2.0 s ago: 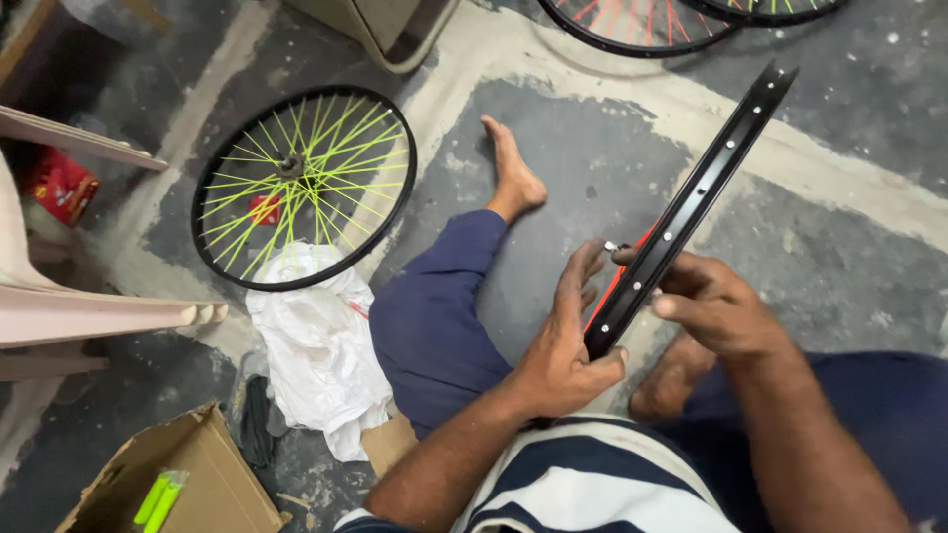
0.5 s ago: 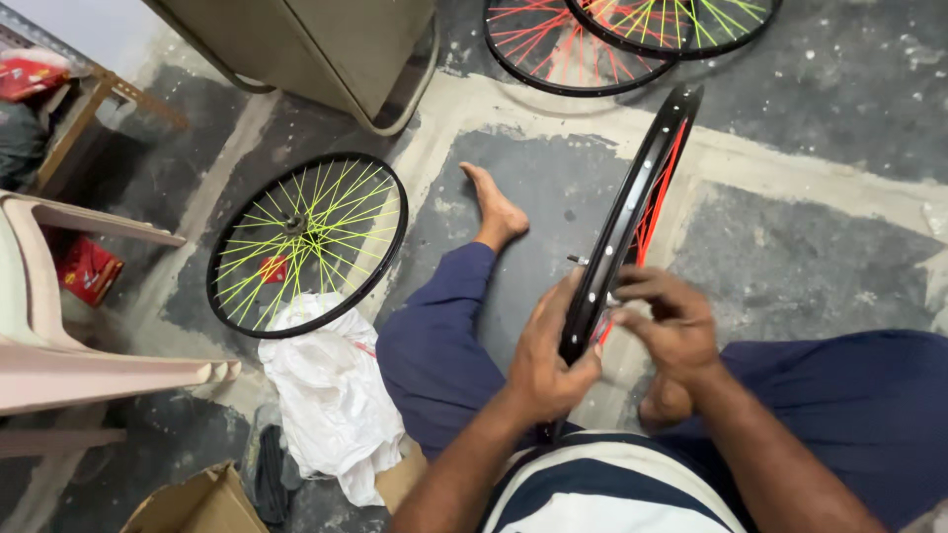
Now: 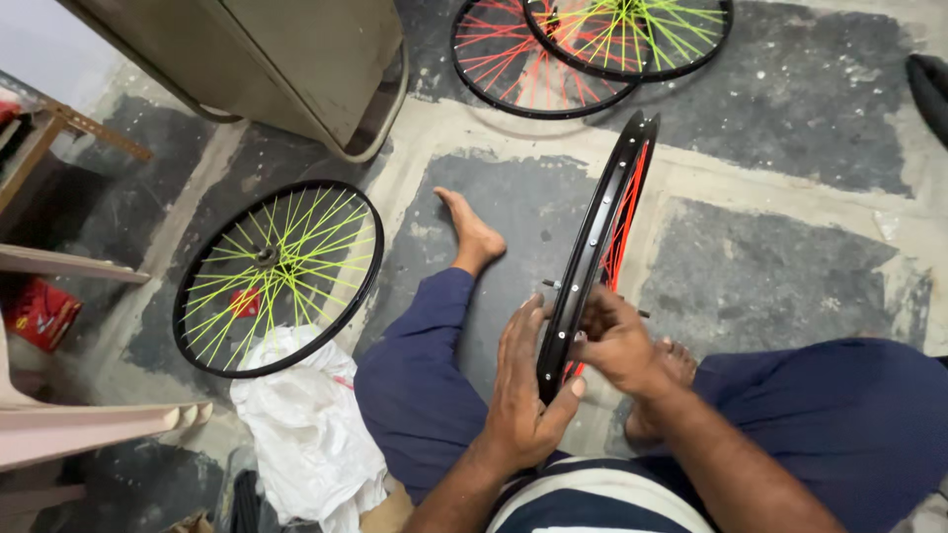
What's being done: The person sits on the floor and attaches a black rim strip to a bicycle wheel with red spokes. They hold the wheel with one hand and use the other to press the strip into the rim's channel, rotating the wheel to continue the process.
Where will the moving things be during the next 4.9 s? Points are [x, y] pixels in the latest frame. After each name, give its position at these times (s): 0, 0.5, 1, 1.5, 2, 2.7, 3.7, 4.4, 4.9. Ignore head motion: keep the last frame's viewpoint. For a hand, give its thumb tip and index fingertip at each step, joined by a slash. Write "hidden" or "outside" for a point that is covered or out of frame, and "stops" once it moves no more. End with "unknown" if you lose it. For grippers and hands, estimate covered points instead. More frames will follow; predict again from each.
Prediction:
black bicycle wheel with red spokes: [597, 269] [602, 274] [599, 272] [602, 271] [594, 271] [596, 272] [609, 271] [608, 283] [611, 302]
left hand: [575, 383]/[532, 310] [586, 392]/[523, 302] [582, 394]/[523, 305] [588, 398]/[526, 305] [582, 396]/[519, 306] [587, 392]/[525, 302] [596, 394]/[535, 303] stops
right hand: [562, 343]/[561, 302] [573, 362]/[565, 319] [590, 347]/[587, 328] [560, 352]/[555, 322] [595, 348]/[586, 330] [605, 345]/[596, 330] [583, 340]/[593, 305] [586, 347]/[593, 315] [571, 350]/[566, 315]

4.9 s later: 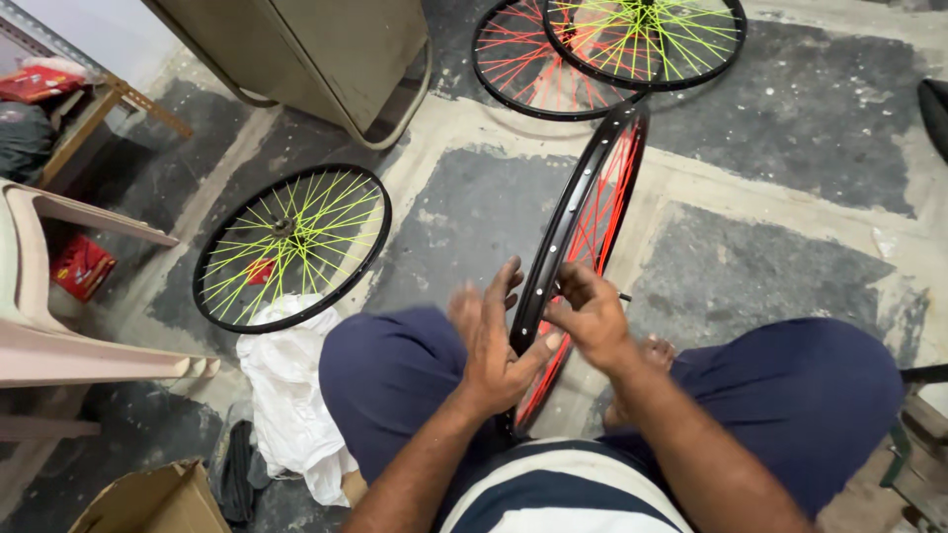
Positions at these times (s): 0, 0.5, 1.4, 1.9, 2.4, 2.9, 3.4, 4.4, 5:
black bicycle wheel with red spokes: [581, 259] [567, 250] [545, 237] [557, 239] [558, 242] [557, 242] [548, 236] [559, 239] [548, 241]
small metal spoke wrench: hidden hidden [542, 274] [554, 276] [554, 276] [555, 277] [555, 277] [557, 285] hidden
left hand: [557, 336]/[508, 260] [542, 310]/[527, 235] [515, 321]/[475, 229] [517, 331]/[486, 235] [522, 333]/[493, 241] [521, 335]/[488, 241] [527, 332]/[491, 236] [524, 336]/[493, 242] [529, 341]/[492, 245]
right hand: [543, 306]/[542, 275] [569, 332]/[561, 314] [550, 292]/[550, 278] [535, 287]/[541, 254] [536, 304]/[536, 263] [560, 279]/[554, 266] [550, 294]/[530, 261] [541, 285]/[551, 249] [546, 308]/[519, 272]

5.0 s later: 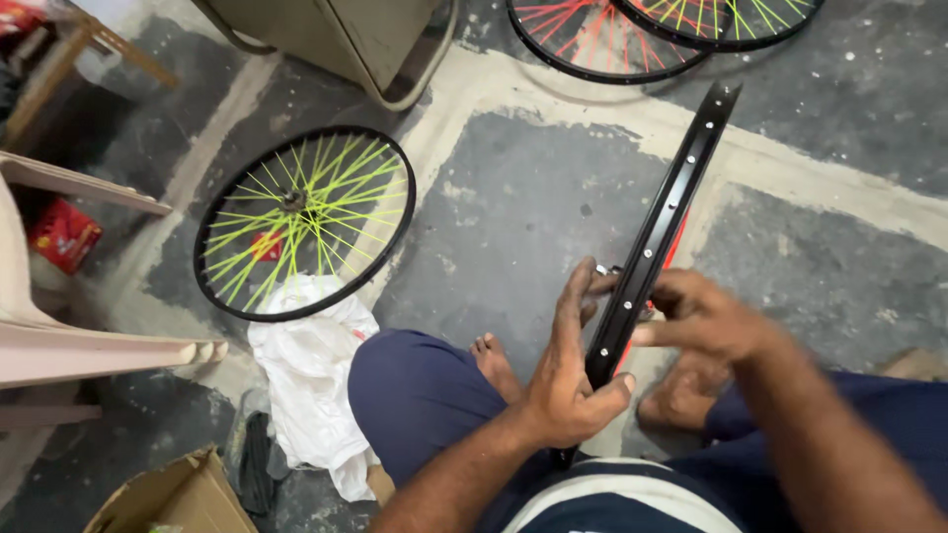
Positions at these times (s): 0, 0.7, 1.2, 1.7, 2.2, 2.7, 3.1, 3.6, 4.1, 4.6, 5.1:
small metal spoke wrench: hidden hidden hidden [649, 292] [646, 305] [642, 318] hidden hidden hidden hidden hidden
left hand: [626, 383]/[579, 267] [630, 392]/[586, 283] [633, 393]/[589, 283] [670, 309]/[609, 202] [631, 371]/[621, 269] [623, 383]/[588, 268] [617, 369]/[577, 259] [629, 381]/[587, 270] [627, 369]/[579, 262] [628, 373]/[588, 265] [627, 374]/[587, 266]
right hand: [640, 340]/[606, 295] [663, 326]/[626, 296] [606, 294]/[619, 263] [647, 320]/[651, 281] [656, 323]/[655, 296] [611, 329]/[606, 288] [631, 329]/[628, 287] [624, 317]/[632, 280] [627, 332]/[620, 282] [634, 311]/[646, 296] [640, 316]/[659, 297]

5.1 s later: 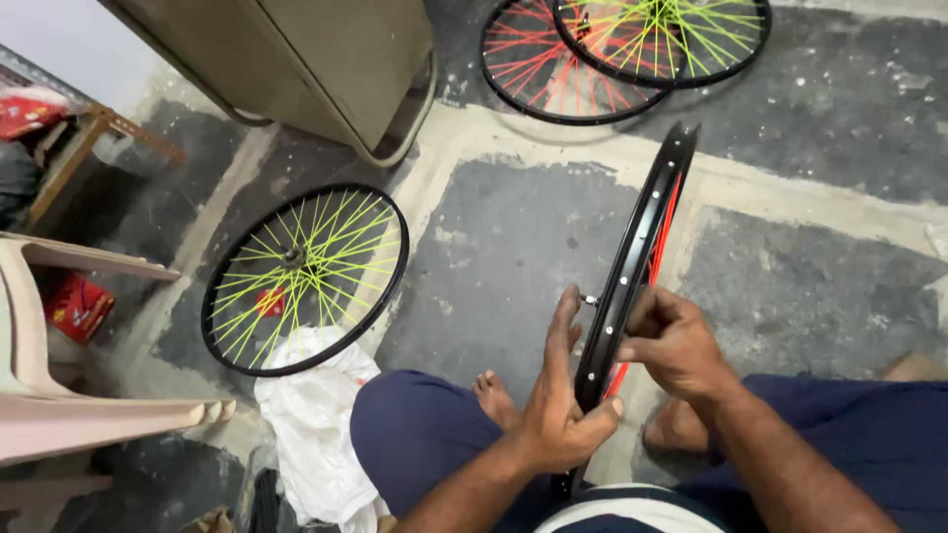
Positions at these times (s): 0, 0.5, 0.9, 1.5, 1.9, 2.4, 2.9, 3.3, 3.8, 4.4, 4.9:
left hand: [607, 404]/[561, 302] [612, 399]/[559, 297] [615, 400]/[562, 302] [635, 328]/[577, 237] [621, 340]/[598, 251] [612, 380]/[583, 284] [614, 391]/[570, 288] [605, 394]/[565, 291] [609, 394]/[554, 287] [613, 392]/[562, 286] [618, 396]/[564, 289]
right hand: [620, 347]/[637, 327] [605, 326]/[625, 319] [608, 334]/[619, 308] [620, 328]/[623, 309] [651, 343]/[651, 323] [641, 336]/[635, 319] [595, 333]/[597, 302] [598, 341]/[590, 304] [628, 348]/[620, 306] [615, 323]/[633, 308] [595, 328]/[601, 302]

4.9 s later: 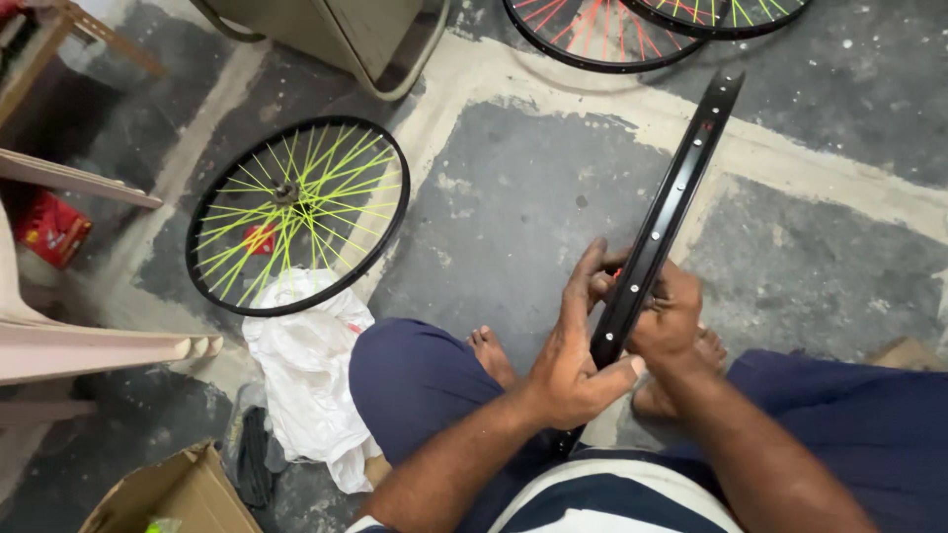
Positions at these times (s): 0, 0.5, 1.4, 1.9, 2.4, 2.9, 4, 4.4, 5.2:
black bicycle wheel with red spokes: [649, 252] [650, 253] [663, 271] [649, 257] [670, 235] [661, 242] [651, 239] [650, 232] [658, 237]
left hand: [631, 365]/[586, 248] [630, 366]/[585, 250] [634, 356]/[593, 247] [668, 285]/[636, 175] [632, 337]/[615, 234] [627, 350]/[582, 239] [620, 343]/[569, 232] [621, 343]/[578, 234] [625, 348]/[578, 240]
right hand: [606, 290]/[614, 263] [628, 314]/[639, 287] [631, 275]/[662, 273] [650, 281]/[645, 261] [660, 273]/[642, 261] [599, 280]/[618, 265] [620, 282]/[627, 253] [633, 289]/[649, 245] [652, 290]/[646, 267]

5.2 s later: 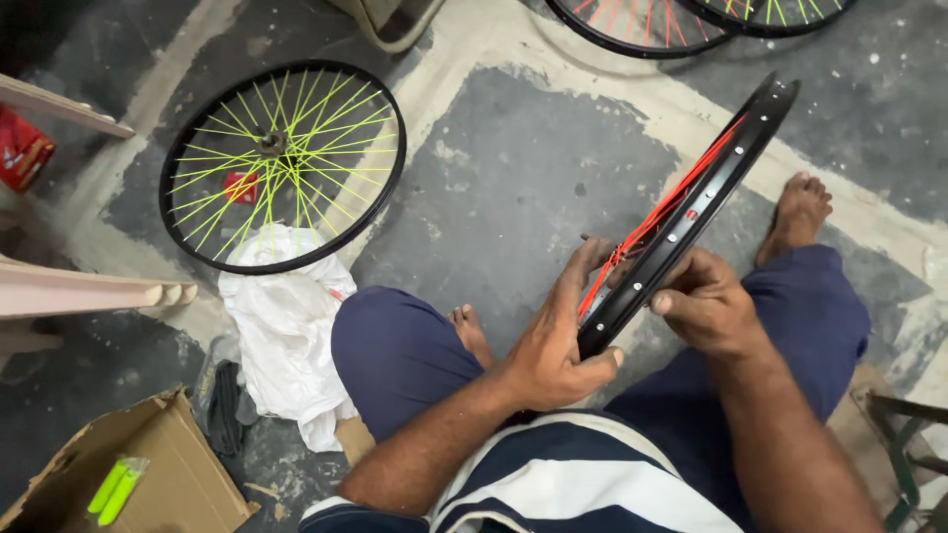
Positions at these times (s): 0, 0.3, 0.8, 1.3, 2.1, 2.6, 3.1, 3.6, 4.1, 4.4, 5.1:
black bicycle wheel with red spokes: [664, 249] [664, 246] [661, 248] [662, 250] [669, 255] [653, 249] [642, 246] [655, 250] [652, 253] [656, 256] [665, 255]
small metal spoke wrench: [649, 299] [648, 300] [645, 303] hidden hidden [669, 281] [633, 299] [645, 305] [639, 309] hidden hidden
left hand: [613, 354]/[583, 242] [612, 354]/[575, 240] [613, 357]/[578, 241] [612, 360]/[581, 245] [630, 345]/[601, 235] [616, 324]/[620, 225] [608, 343]/[583, 238] [628, 354]/[586, 241] [626, 353]/[597, 242] [681, 308]/[664, 190] [610, 359]/[614, 273]
right hand: [649, 300]/[646, 276] [613, 296]/[605, 272] [620, 301]/[633, 274] [618, 294]/[645, 272] [629, 294]/[643, 279] [680, 297]/[695, 278] [640, 309]/[644, 288] [592, 302]/[607, 272] [608, 307]/[599, 274] [640, 298]/[651, 287] [662, 277]/[675, 265]

